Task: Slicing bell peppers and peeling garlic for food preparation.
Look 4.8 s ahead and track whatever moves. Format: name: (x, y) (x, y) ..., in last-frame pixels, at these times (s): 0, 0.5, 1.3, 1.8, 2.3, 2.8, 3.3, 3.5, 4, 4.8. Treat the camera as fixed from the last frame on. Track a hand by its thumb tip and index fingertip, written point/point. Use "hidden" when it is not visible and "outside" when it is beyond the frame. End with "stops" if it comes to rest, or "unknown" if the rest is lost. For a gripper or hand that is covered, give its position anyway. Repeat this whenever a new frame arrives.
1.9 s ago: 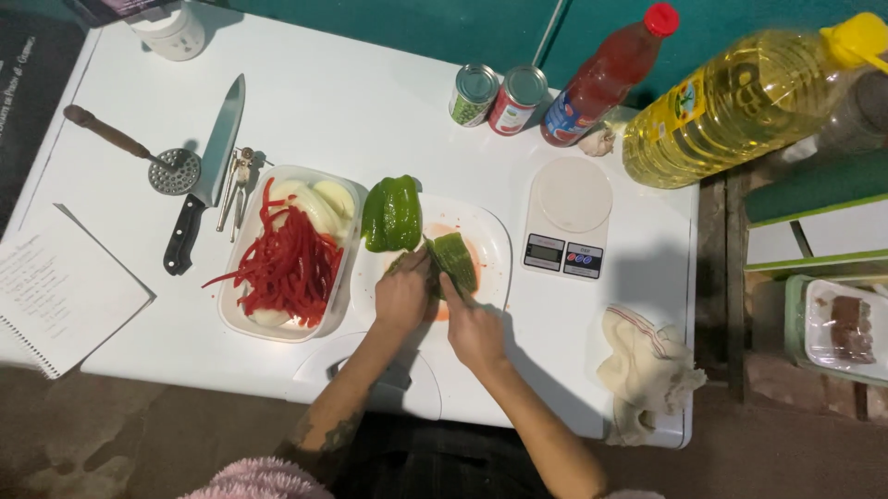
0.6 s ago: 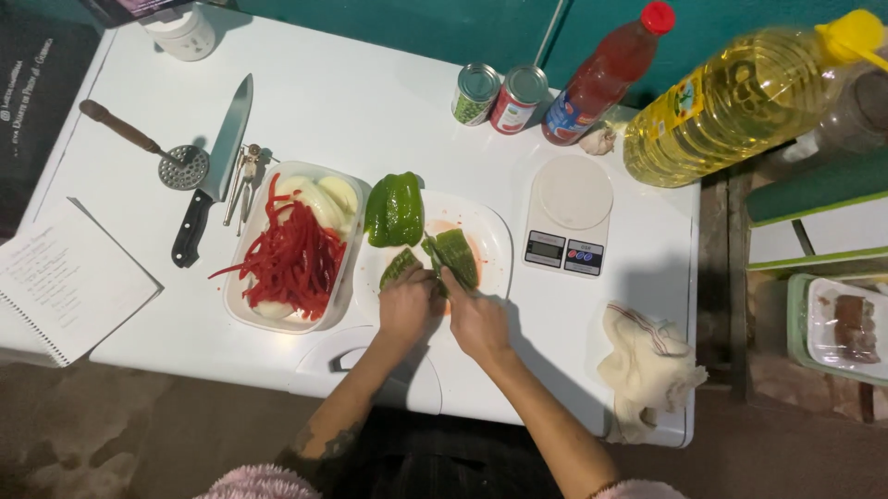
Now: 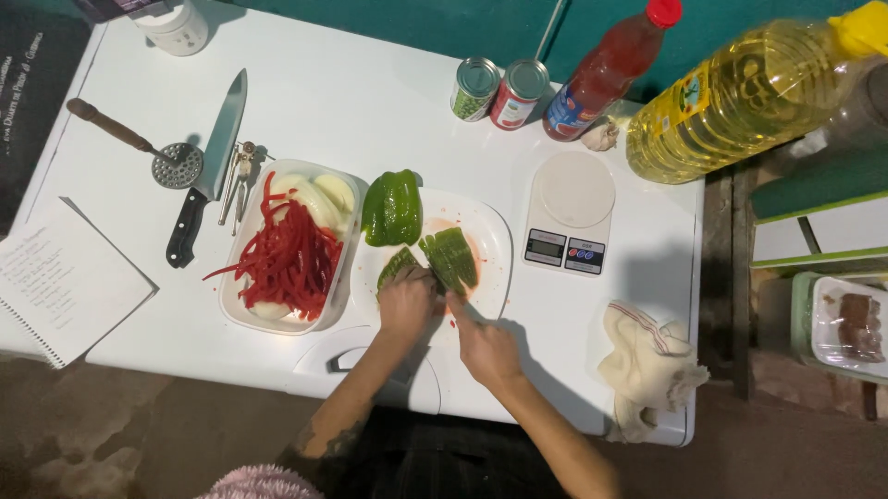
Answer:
small black-handled knife: (445, 287) (447, 300) (451, 300) (459, 315) (468, 319) (517, 254) (432, 252) (422, 255) (422, 251) (339, 219)
bunch of green pepper strips: (438, 263) (434, 264) (436, 263) (435, 263) (432, 257) (408, 262) (389, 258) (387, 258) (383, 246) (279, 240)
left hand: (430, 287)/(431, 286) (430, 291)/(427, 288) (438, 304)/(436, 296) (440, 302)/(432, 299) (429, 298)/(430, 291) (372, 303)/(343, 280) (391, 274)/(368, 262) (397, 273)/(371, 253) (398, 254)/(366, 238) (292, 259)/(246, 230)
right hand: (460, 327)/(453, 294) (472, 343)/(455, 302) (472, 336)/(460, 305) (482, 347)/(460, 311) (497, 353)/(478, 320) (534, 260)/(518, 246) (454, 252)/(432, 246) (440, 255)/(420, 249) (443, 247)/(424, 245) (372, 220)/(355, 220)

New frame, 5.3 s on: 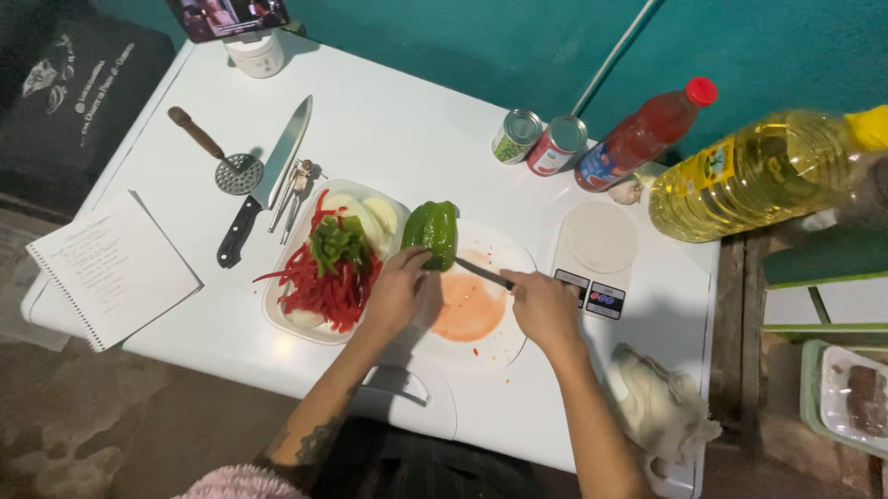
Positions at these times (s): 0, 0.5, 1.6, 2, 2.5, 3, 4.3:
small black-handled knife: (497, 279) (526, 349) (527, 339) (469, 301) (463, 303) (480, 343) (468, 309)
green bell pepper half: (431, 233) (429, 243) (455, 302) (456, 295) stops
left hand: (422, 280)/(426, 253) (463, 270)/(436, 234) (439, 291)/(438, 270) (444, 316)/(448, 288) (444, 314)/(446, 286) (445, 313)/(447, 281) (444, 313)/(445, 279)
right hand: (515, 288)/(502, 275) (549, 367)/(535, 346) (532, 362)/(534, 336) (473, 327)/(469, 302) (474, 344)/(465, 303) (496, 386)/(484, 341) (492, 355)/(484, 321)

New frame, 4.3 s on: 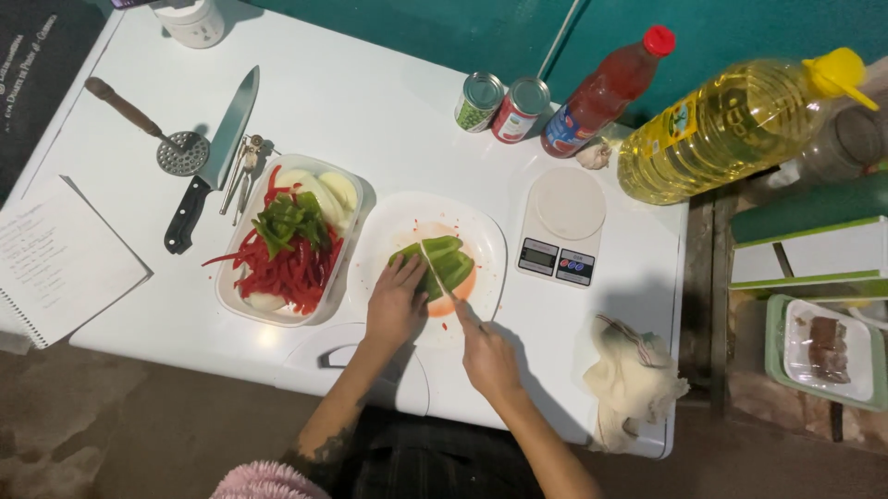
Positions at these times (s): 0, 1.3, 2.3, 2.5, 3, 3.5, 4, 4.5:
small black-handled knife: (447, 290) (456, 328) (455, 320) (458, 333) (423, 271) (448, 314) (426, 280) (441, 315)
green bell pepper half: (437, 266) (420, 272) stops
right hand: (474, 337)/(465, 302) (479, 377)/(464, 334) (475, 362)/(460, 317) (486, 379)/(467, 337) (446, 306)/(429, 272) (478, 366)/(460, 322) (445, 320)/(433, 288) (464, 359)/(444, 314)

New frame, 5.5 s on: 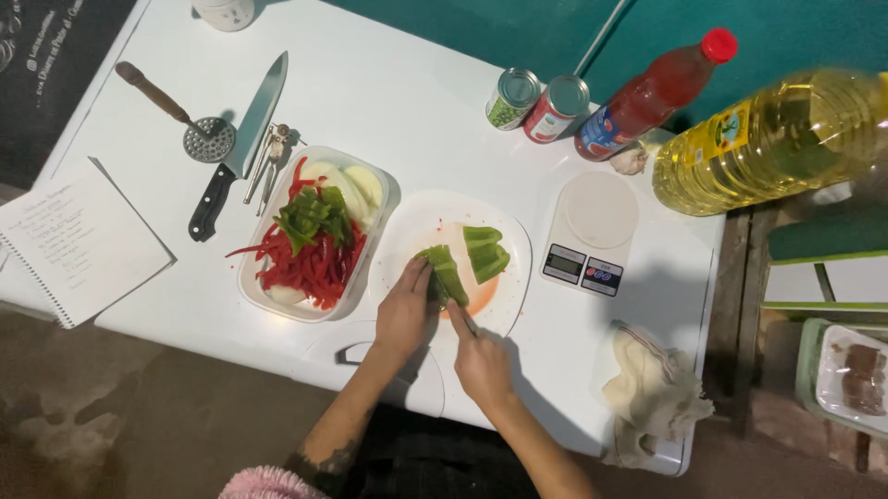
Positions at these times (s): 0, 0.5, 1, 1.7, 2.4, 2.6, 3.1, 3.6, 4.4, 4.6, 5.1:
small black-handled knife: (450, 297) (450, 295) (452, 304) (430, 276) (460, 335) (454, 319) (454, 307) (445, 297) (431, 283) (455, 323) (428, 285)
left hand: (430, 302)/(426, 263) (430, 300)/(427, 267) (428, 298)/(425, 265) (429, 299)/(423, 269) (427, 303)/(418, 270) (424, 302)/(417, 268) (423, 299)/(416, 267) (422, 299)/(414, 268) (422, 299)/(414, 267) (424, 304)/(413, 270) (420, 299)/(414, 277)
right hand: (470, 343)/(454, 301) (472, 340)/(458, 300) (472, 351)/(457, 306) (449, 322)/(435, 282) (482, 381)/(467, 338) (473, 362)/(462, 323) (475, 350)/(463, 309) (464, 339)/(453, 302) (452, 325)/(436, 287) (483, 370)/(465, 330) (451, 324)/(433, 288)

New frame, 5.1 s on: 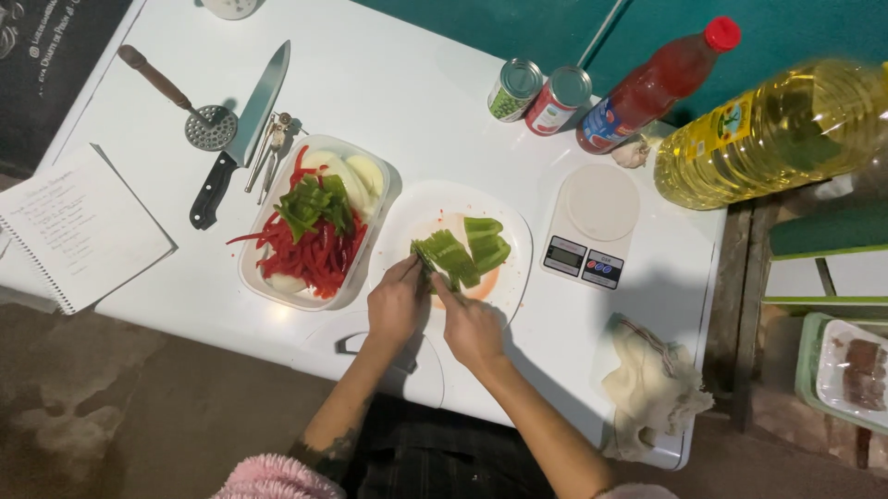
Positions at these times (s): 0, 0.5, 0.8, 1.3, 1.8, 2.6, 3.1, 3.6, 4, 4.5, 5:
small black-handled knife: (433, 270) (458, 316) (438, 280) (428, 271) (460, 328) (504, 280) (510, 297) (527, 290) (520, 270) (513, 266) (506, 253)
lobed green bell pepper piece: (487, 244) (487, 244) (487, 244) (487, 244) (487, 244) (487, 244) (497, 266) (474, 260) (484, 254) stops
left hand: (424, 285)/(419, 262) (425, 281)/(417, 257) (422, 285)/(416, 261) (422, 283)/(415, 260) (419, 281)/(416, 259) (443, 274)/(420, 240) (489, 261)/(512, 228) (480, 250)/(468, 238) (484, 276)/(491, 254) (478, 270)/(486, 243) (479, 275)/(483, 251)
right hand: (456, 310)/(438, 274) (485, 368)/(467, 322) (462, 328)/(447, 286) (449, 315)/(432, 275) (493, 374)/(473, 328) (513, 320)/(506, 285) (530, 329)/(514, 298) (538, 331)/(530, 299) (523, 312)/(524, 277) (518, 302)/(516, 271) (512, 290)/(509, 257)

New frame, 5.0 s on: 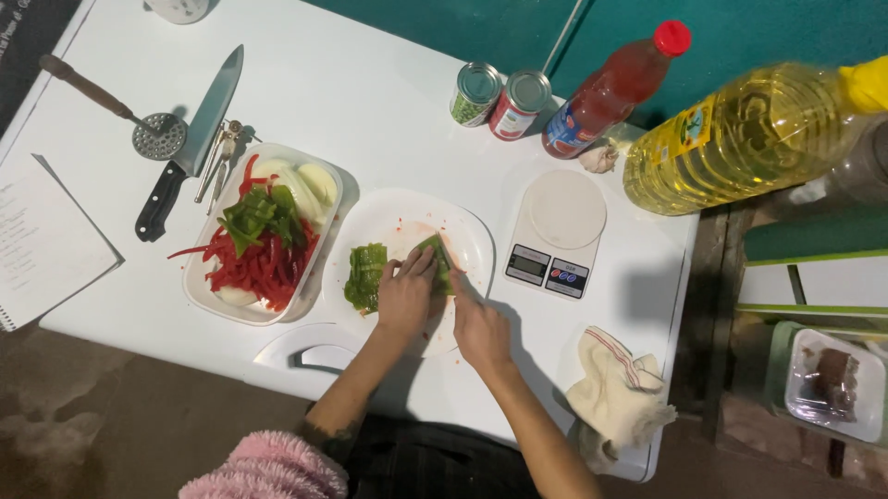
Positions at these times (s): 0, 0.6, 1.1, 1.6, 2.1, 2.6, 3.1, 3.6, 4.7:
small black-handled knife: (452, 266) (463, 315) (447, 270) (450, 281) (467, 326) (450, 273) (445, 279) (453, 288) (454, 323)
right hand: (459, 305)/(455, 271) (480, 363)/(470, 318) (456, 308)/(452, 276) (465, 324)/(454, 283) (475, 368)/(466, 330) (455, 308)/(453, 276) (463, 326)/(452, 283) (460, 328)/(460, 294) (466, 368)/(462, 331)

